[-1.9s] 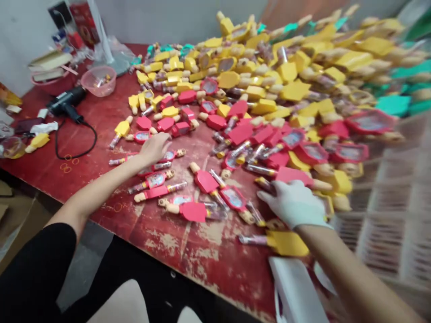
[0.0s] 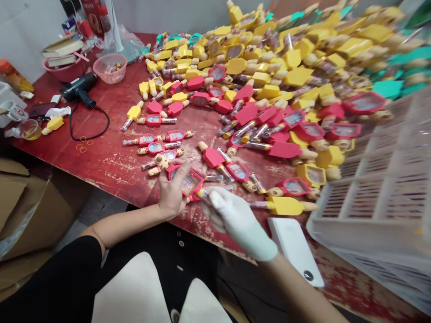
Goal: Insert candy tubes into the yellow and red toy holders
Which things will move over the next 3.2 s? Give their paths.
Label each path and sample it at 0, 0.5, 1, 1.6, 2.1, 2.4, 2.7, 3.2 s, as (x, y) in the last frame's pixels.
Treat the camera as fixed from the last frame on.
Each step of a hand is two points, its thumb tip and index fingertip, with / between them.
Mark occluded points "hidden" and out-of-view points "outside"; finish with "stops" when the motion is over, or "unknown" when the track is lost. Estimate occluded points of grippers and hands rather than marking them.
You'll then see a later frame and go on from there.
red toy holder: (189, 182) (200, 158) (200, 158) (200, 158) (200, 158) (198, 152) (192, 132) (192, 132)
candy tube with yellow cap: (206, 196) (212, 173) stops
red toy holder: hidden hidden (177, 106) (123, 164) (127, 167) (129, 165) (131, 165) (185, 175)
red toy with candy tube: (213, 158) (213, 158) (213, 158) (213, 158) (213, 158) (212, 153) (208, 140) (208, 140)
left hand: (192, 163)/(181, 168) (179, 128)/(177, 126) (181, 112)/(180, 103) (119, 151)/(124, 152) (129, 155)/(132, 158) (130, 155)/(132, 157) (132, 153)/(133, 155) (181, 155)/(183, 160)
right hand: (205, 194)/(202, 204) (285, 157)/(279, 157) unknown

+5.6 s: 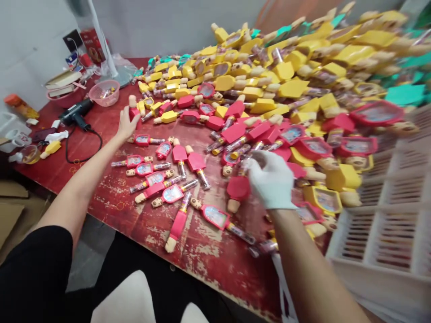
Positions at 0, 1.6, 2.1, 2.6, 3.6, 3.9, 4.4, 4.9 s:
red toy holder: (133, 112) (171, 186) (164, 215) (157, 197) (168, 161) stops
candy tube with yellow cap: (246, 165) (208, 197) (177, 236) (169, 219) hidden hidden hidden hidden
red toy holder: hidden hidden hidden (249, 178) (279, 147) (256, 152) (161, 207) (138, 227)
candy tube with yellow cap: hidden hidden hidden hidden hidden hidden (195, 216) (181, 230)
left hand: (144, 114)/(137, 114) (158, 167)/(162, 173) (150, 201)/(149, 208) (146, 175)/(145, 180) (184, 178)/(185, 173) (207, 173)/(204, 169) (168, 180)/(170, 184) (150, 191)/(152, 198)
right hand: (245, 161)/(244, 153) (210, 196)/(210, 188) (168, 242)/(174, 222) (170, 213)/(168, 217) (260, 150)/(275, 152) (241, 164)/(249, 163) (196, 225)/(194, 208) (169, 235)/(181, 222)

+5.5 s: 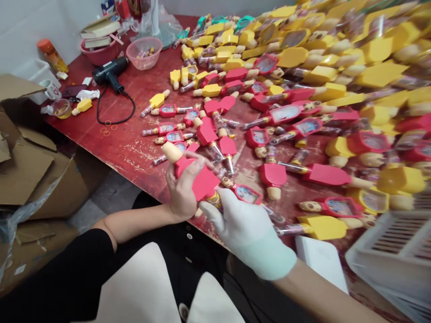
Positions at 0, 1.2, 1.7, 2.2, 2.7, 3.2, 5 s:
red toy holder: (201, 179) (191, 171) (196, 178) (194, 205) (199, 183) hidden hidden
candy tube with yellow cap: (218, 200) (217, 197) (214, 201) (212, 204) (209, 207) hidden hidden
left hand: (201, 160)/(201, 167) (194, 141)/(199, 154) (201, 143)/(201, 156) (198, 183)/(195, 182) (192, 160)/(190, 164) (194, 96)/(186, 84) (219, 134)/(224, 140)

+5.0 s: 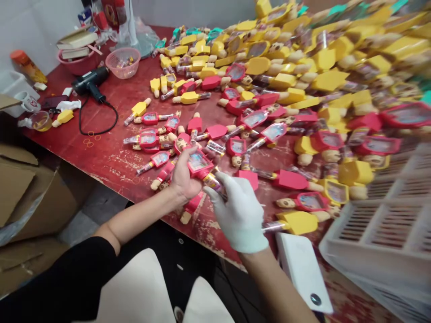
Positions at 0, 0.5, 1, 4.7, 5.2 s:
red toy holder: (199, 163) (192, 180) (191, 181) hidden hidden
candy tube with yellow cap: hidden hidden hidden (233, 210) (221, 193)
left hand: (195, 145)/(201, 150) (197, 165)/(202, 171) (193, 162)/(198, 165) (206, 156)/(213, 165) unknown

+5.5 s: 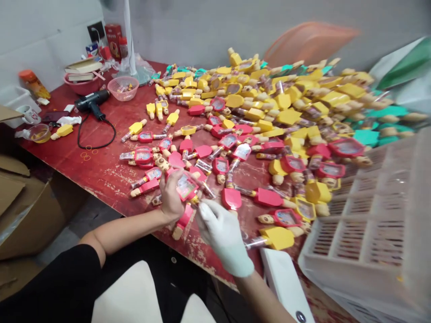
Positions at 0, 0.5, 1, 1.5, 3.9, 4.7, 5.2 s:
red toy holder: hidden hidden (201, 108) (214, 153) hidden hidden hidden
candy tube with yellow cap: hidden (273, 143) (262, 152) (234, 175) hidden hidden hidden
red toy holder: hidden hidden hidden hidden (214, 117) (146, 150) (176, 166)
right hand: (199, 200)/(199, 210) (258, 181)/(256, 178) (260, 157)/(261, 156) (224, 181)/(224, 176) (293, 175)/(289, 171) unknown

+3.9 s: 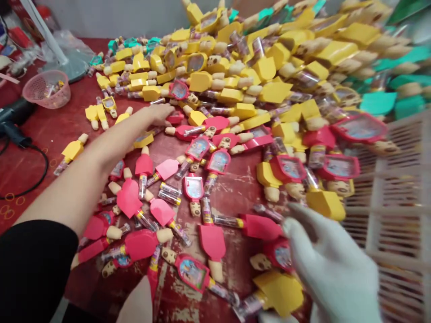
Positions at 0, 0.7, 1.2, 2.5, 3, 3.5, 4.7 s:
red toy holder: (174, 118) (55, 225) (95, 259) (124, 231) outside outside outside
candy tube with yellow cap: hidden hidden hidden (264, 207) outside outside outside
left hand: (169, 126)/(174, 114) (64, 232)/(62, 210) (102, 280)/(107, 246) (133, 245)/(132, 225) outside/(146, 319) outside outside

